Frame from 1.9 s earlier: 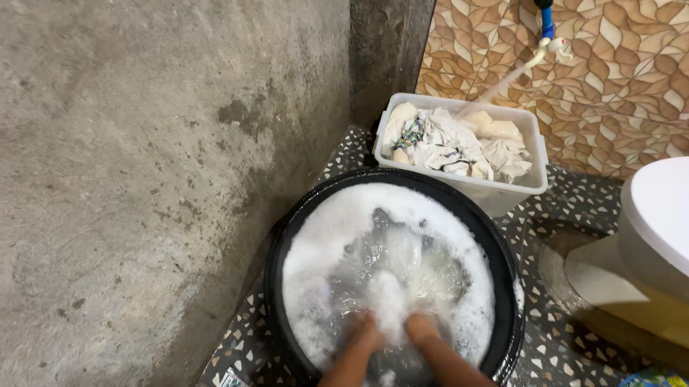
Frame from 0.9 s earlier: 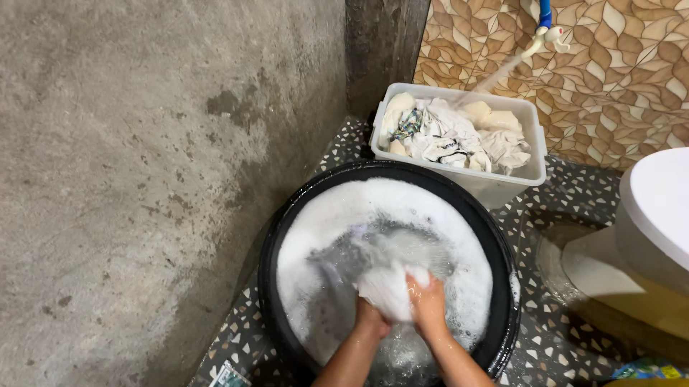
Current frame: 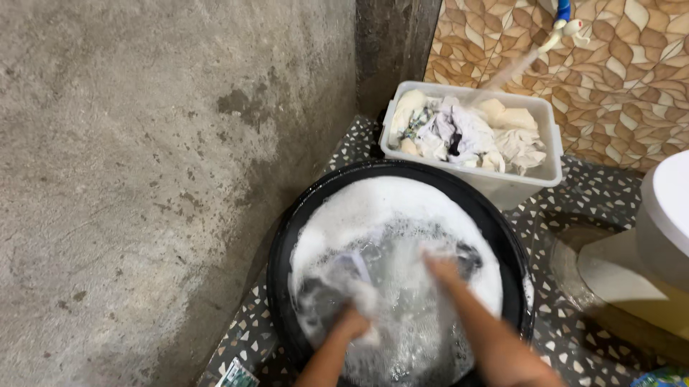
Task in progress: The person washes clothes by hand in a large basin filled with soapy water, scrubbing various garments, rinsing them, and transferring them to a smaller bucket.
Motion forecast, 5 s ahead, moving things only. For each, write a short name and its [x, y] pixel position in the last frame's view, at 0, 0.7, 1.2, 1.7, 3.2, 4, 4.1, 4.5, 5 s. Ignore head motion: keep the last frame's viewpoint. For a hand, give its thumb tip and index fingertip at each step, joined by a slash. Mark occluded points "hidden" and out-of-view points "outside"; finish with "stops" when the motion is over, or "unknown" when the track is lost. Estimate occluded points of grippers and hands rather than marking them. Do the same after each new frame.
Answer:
pinkish white garment: hidden [376, 303] [393, 290] [411, 334] [397, 279] [396, 293] [405, 283] [516, 141] [465, 139]
long lavender cloth strip: hidden hidden hidden hidden hidden [380, 316] [384, 315] [416, 210] [446, 175]
left hand: [377, 312]/[364, 296] [390, 321]/[393, 320] [358, 273]/[362, 269] [395, 313]/[390, 309] [388, 278]/[386, 273] [381, 281]/[390, 286] [386, 290]/[390, 292] [350, 245]/[336, 240] [363, 280]/[352, 257]
right hand: [429, 272]/[434, 278] [376, 303]/[379, 299] [435, 276]/[441, 268] [421, 304]/[423, 303] [406, 267]/[399, 269] [410, 260]/[402, 266] [420, 243]/[411, 254] [544, 131]/[500, 126] [378, 278]/[385, 274]

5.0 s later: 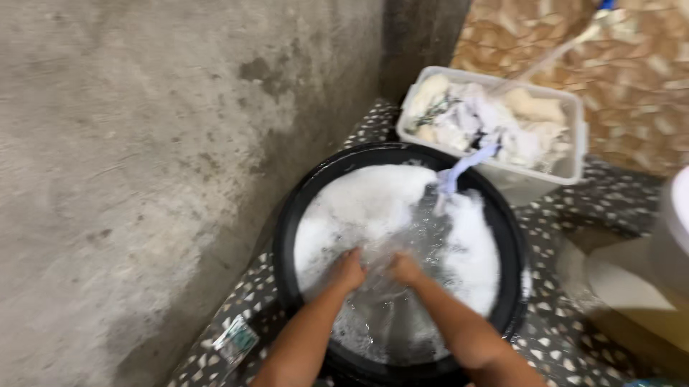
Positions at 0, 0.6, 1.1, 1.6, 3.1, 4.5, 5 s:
cream and lavender garment: hidden [385, 263] [374, 267] [384, 306] [456, 160] [449, 133] [449, 133]
white garment: hidden hidden hidden hidden hidden [383, 263] [391, 285]
left hand: [366, 272]/[357, 249] [355, 258]/[356, 264] [366, 244]/[372, 245] [374, 324]/[366, 306] [395, 259]/[379, 231] [394, 239]/[402, 242] [372, 306]/[370, 286]
right hand: [381, 271]/[388, 269] [378, 262]/[381, 269] [390, 254]/[393, 257] [401, 304]/[404, 310] [508, 147]/[466, 141] [388, 271]/[385, 260] [412, 287]/[415, 289]

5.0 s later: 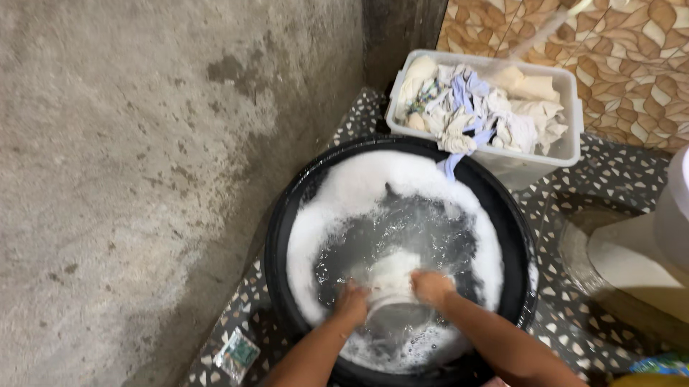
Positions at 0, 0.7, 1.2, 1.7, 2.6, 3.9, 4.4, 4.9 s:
white garment: [392, 282] [350, 248] [386, 282] [342, 284] [370, 287] [444, 99] [429, 107] [429, 107]
left hand: [373, 305]/[370, 283] [352, 242]/[361, 238] [354, 274]/[341, 256] [354, 269]/[353, 271] [367, 317]/[354, 286] [345, 255]/[335, 248] [341, 276]/[326, 263] [339, 292]/[332, 274]
right hand: [413, 282]/[416, 284] [295, 297]/[319, 272] [405, 275]/[424, 256] [315, 302]/[330, 294] [377, 291]/[390, 288] [496, 83]/[456, 82] [393, 246]/[396, 246] [374, 246]/[384, 250]

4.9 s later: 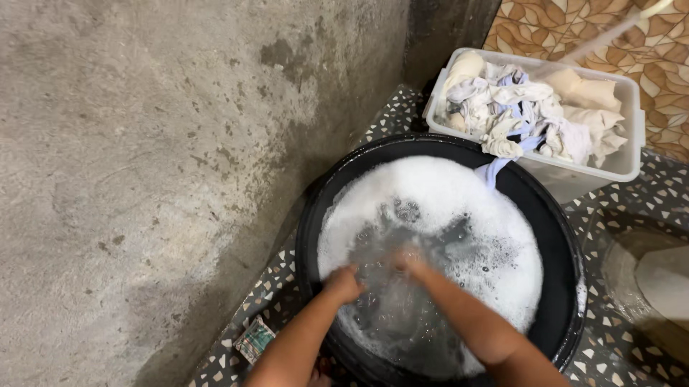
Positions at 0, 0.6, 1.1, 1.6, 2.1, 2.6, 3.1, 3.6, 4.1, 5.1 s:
small greyish white cloth: hidden hidden hidden hidden hidden hidden [368, 273] [369, 242] [492, 128] [488, 121]
left hand: [363, 286]/[355, 267] [370, 293]/[363, 276] [370, 307]/[362, 273] [349, 287]/[350, 267] [351, 281]/[344, 251] [353, 282]/[349, 257] [362, 261]/[355, 260] [377, 232]/[388, 232] [364, 213]/[375, 219] [363, 233]/[364, 239]
right hand: [402, 242]/[410, 247] [460, 277]/[465, 270] [458, 267]/[464, 254] [367, 246]/[380, 241] [360, 281]/[365, 271] [361, 264]/[362, 254] [386, 265]/[378, 253] [355, 252]/[375, 240] [535, 123]/[506, 119] [472, 198]/[478, 191]

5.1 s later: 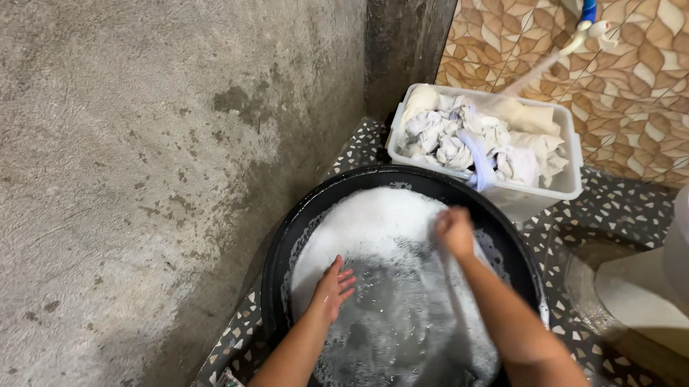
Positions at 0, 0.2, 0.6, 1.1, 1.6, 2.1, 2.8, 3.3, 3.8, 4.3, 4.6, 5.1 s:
small cream white cloth: hidden hidden hidden [379, 275] [366, 318] [360, 295] [385, 352] [383, 271] [497, 133] hidden hidden hidden
left hand: [339, 259]/[342, 264] [337, 272]/[327, 272] [348, 296]/[331, 284] [359, 278]/[349, 274] [352, 302]/[345, 300] [349, 267]/[360, 271] [366, 350]/[363, 330] [350, 257]/[347, 256] [351, 259]/[342, 250] [321, 233]/[314, 220] [212, 282]/[207, 268] outside
right hand: [443, 218]/[449, 211] [420, 275]/[425, 271] [375, 309]/[370, 313] [400, 246]/[402, 242] [363, 305]/[366, 301] [347, 252]/[349, 257] [370, 307]/[375, 311] [393, 256]/[379, 260] [516, 144]/[497, 148] [366, 211]/[364, 211] [253, 260]/[264, 257] outside

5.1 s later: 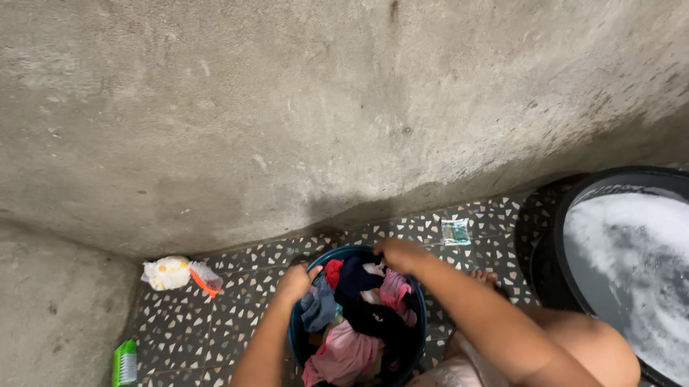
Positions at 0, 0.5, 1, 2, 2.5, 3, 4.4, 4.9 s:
blue bucket: [356, 320] [317, 325] [417, 257] [445, 259] stops
bunch of pink and black clothes: [364, 325] [364, 325] [364, 325] [364, 325] [438, 270] [594, 237] outside outside
bunch of yellow, red and blue clothes: [321, 295] [321, 295] [321, 295] [321, 295] [321, 295] [321, 295] [571, 233] [555, 286]
left hand: [323, 272]/[313, 273] [328, 261]/[314, 260] [388, 230]/[387, 219] [434, 222]/[426, 198] [414, 255]/[412, 241] [523, 222]/[524, 197] [594, 211]/[588, 171] [475, 278]/[461, 235]
right hand: [384, 263]/[375, 253] [374, 306]/[373, 295] [465, 283]/[469, 280] [462, 257]/[465, 246] [454, 294]/[457, 256] [634, 243]/[646, 224] [581, 248]/[602, 222] [565, 243]/[592, 241]

